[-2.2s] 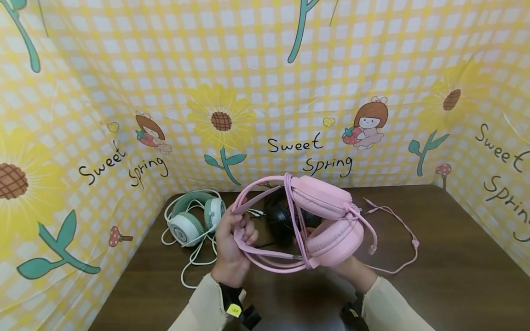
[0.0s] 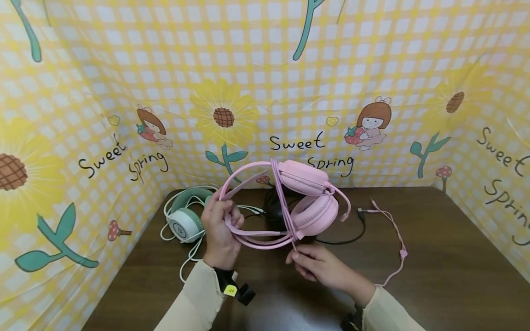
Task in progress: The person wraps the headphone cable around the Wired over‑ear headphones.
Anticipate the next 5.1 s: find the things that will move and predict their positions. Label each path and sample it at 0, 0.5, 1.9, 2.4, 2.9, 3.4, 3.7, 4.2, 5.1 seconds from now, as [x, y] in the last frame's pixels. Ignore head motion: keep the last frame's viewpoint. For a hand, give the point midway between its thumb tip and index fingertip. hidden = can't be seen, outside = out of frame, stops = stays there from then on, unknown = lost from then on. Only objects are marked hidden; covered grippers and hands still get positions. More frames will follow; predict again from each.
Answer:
pink wired over-ear headphones: [287, 204] [281, 204] [282, 212] [286, 222] [291, 237] [291, 244] [292, 248] [291, 256] [296, 266]
left hand: [223, 195] [218, 192] [229, 196] [239, 202] [252, 213] [255, 216] [257, 219] [258, 223] [260, 230]
right hand: [281, 259] [283, 266] [291, 278] [297, 279] [298, 279] [303, 280] [309, 287] [322, 275] [319, 264]

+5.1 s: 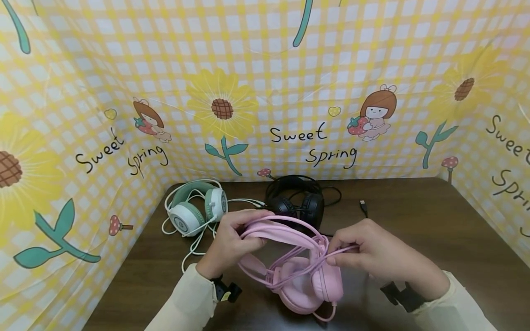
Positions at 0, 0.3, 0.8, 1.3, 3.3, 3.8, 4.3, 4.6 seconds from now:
pink wired over-ear headphones: [296, 262] [296, 264] [297, 270] [298, 275] [323, 246] [320, 224] [311, 208] [307, 203]
left hand: [260, 226] [258, 228] [253, 231] [250, 233] [252, 207] [248, 202] [240, 195] [236, 191]
right hand: [320, 260] [320, 255] [325, 247] [325, 243] unknown

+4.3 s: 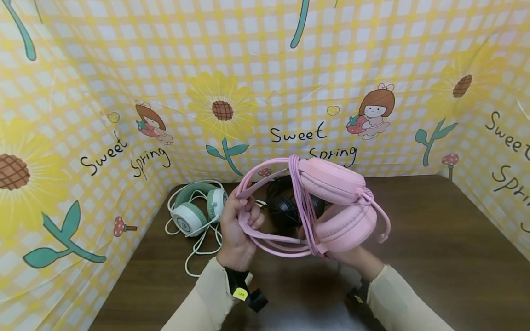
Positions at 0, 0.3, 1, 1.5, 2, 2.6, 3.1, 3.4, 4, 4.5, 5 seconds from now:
pink wired over-ear headphones: [311, 206] [306, 202] [296, 196] [289, 192] [282, 189] [281, 191] [284, 196] [284, 201] [288, 209] [292, 219] [294, 228]
left hand: [240, 195] [236, 191] [230, 188] [225, 185] [220, 181] [222, 178] [228, 181] [233, 186] [243, 190] [252, 195] [261, 200]
right hand: [299, 238] [292, 234] [291, 248] [283, 246] [286, 262] [289, 266] [289, 266] [293, 264] [295, 266] [295, 259] [300, 253]

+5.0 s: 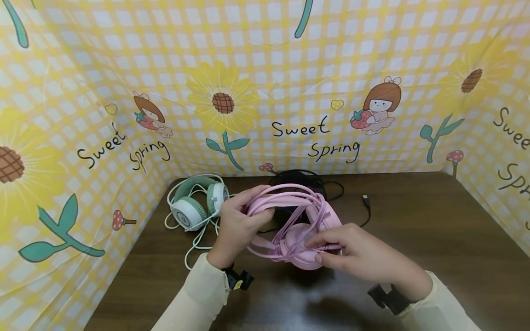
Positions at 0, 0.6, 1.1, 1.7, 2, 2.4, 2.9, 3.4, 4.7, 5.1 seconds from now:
pink wired over-ear headphones: [296, 226] [295, 237] [298, 244] [300, 247] [299, 247] [299, 245] [299, 244] [297, 249] [305, 260] [315, 260]
left hand: [261, 197] [267, 204] [270, 209] [275, 211] [274, 211] [269, 210] [269, 212] [266, 213] [267, 219] [266, 223]
right hand: [301, 251] [302, 248] [313, 244] [312, 238] [313, 236] [311, 229] [307, 216] [304, 227] [311, 230] [323, 231]

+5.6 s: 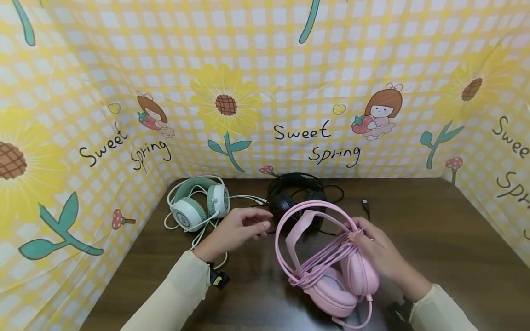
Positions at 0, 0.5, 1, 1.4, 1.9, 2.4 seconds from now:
pink wired over-ear headphones: [329, 258] [350, 255] [369, 247] [381, 242] [389, 237] [397, 233]
left hand: [263, 220] [259, 216] [260, 207] [255, 202] [257, 197] [260, 192]
right hand: [337, 229] [361, 228] [381, 226] [393, 224] [401, 221] [410, 217]

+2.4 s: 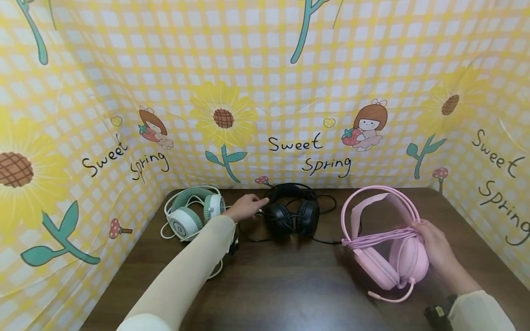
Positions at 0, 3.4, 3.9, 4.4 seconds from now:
pink wired over-ear headphones: [386, 238] hidden hidden [404, 213]
black wired over-ear headphones: [291, 211] [290, 211] [294, 209] [294, 192]
left hand: [256, 201] [259, 202] [261, 200] [258, 189]

